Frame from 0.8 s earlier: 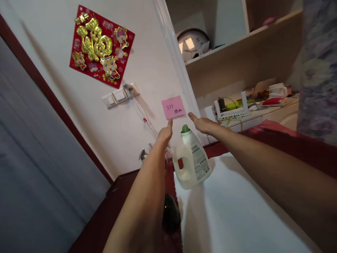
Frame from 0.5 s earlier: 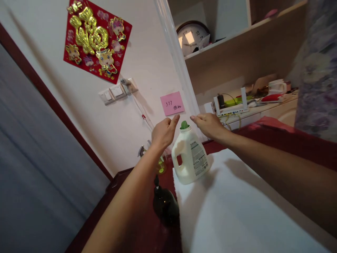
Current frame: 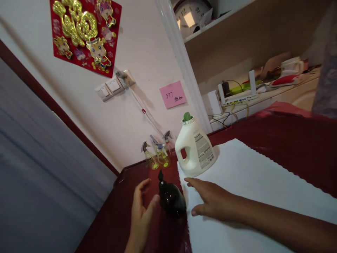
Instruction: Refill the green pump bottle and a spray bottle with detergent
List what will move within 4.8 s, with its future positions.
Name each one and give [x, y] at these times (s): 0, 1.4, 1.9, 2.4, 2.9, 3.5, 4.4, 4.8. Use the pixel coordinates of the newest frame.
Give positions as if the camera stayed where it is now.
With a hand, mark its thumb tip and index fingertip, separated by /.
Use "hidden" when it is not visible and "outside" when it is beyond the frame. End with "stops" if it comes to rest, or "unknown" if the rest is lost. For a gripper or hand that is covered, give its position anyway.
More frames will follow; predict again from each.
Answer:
dark green bottle: [172, 199] [210, 179] [241, 166] [236, 168] [235, 168] [235, 169] [235, 169] [233, 171]
black pump head with tube: [161, 179] [204, 156] [242, 146] [239, 134] [233, 133] [272, 120] [286, 168] [296, 165]
left hand: [155, 192]/[149, 181] [223, 193]/[202, 161] [257, 181]/[231, 149] [250, 181]/[226, 153] [250, 181]/[224, 154] [249, 181]/[224, 155] [252, 183]/[221, 154] [199, 143]/[190, 136]
right hand: [194, 216]/[183, 179] [219, 204]/[205, 160] [238, 155]/[231, 148] [235, 141]/[232, 137] [228, 140]/[226, 140] [268, 117]/[263, 117] [292, 171]/[270, 163] [241, 181]/[235, 149]

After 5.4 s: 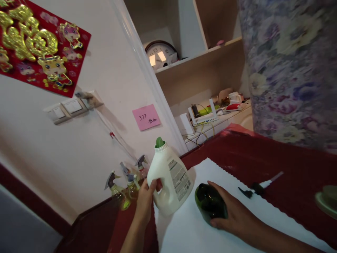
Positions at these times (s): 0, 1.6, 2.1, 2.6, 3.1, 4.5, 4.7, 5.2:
dark green bottle: [211, 203] [202, 196] [203, 197] stops
white detergent jug: [170, 180] hidden [149, 219] [152, 214] [154, 210] [153, 208] stops
right hand: [213, 220]/[207, 182] [204, 214]/[201, 178] [205, 216]/[198, 181] [205, 217]/[199, 180] [206, 217]/[198, 182] stops

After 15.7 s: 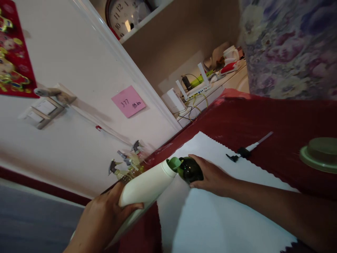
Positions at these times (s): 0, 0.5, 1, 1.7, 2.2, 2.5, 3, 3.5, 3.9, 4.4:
dark green bottle: [191, 171] [187, 175] [183, 180] [179, 181] [171, 189] [181, 182] [188, 177] [189, 177] stops
black pump head with tube: [244, 153] [244, 153] [244, 153] [244, 153] [244, 153] [238, 158] [216, 136] [171, 143] [173, 155] [176, 163]
white detergent jug: [141, 195] [134, 193] [148, 174] [158, 171] stops
left hand: [136, 198]/[125, 196] [125, 191]/[120, 191] [139, 181]/[135, 183] [148, 177]/[146, 178] [149, 191]/[125, 189] [191, 185]/[173, 167] [201, 189]/[183, 165] [203, 191]/[183, 166] [201, 188]/[182, 165] [199, 187]/[185, 165]
right hand: [192, 185]/[185, 158] [190, 176]/[190, 154] [193, 169]/[190, 158] [192, 169]/[192, 158] [199, 153]/[197, 146] [243, 153]/[232, 158] [224, 151]/[217, 143] [172, 144]/[173, 135] [174, 161]/[177, 151] [179, 171]/[179, 158]

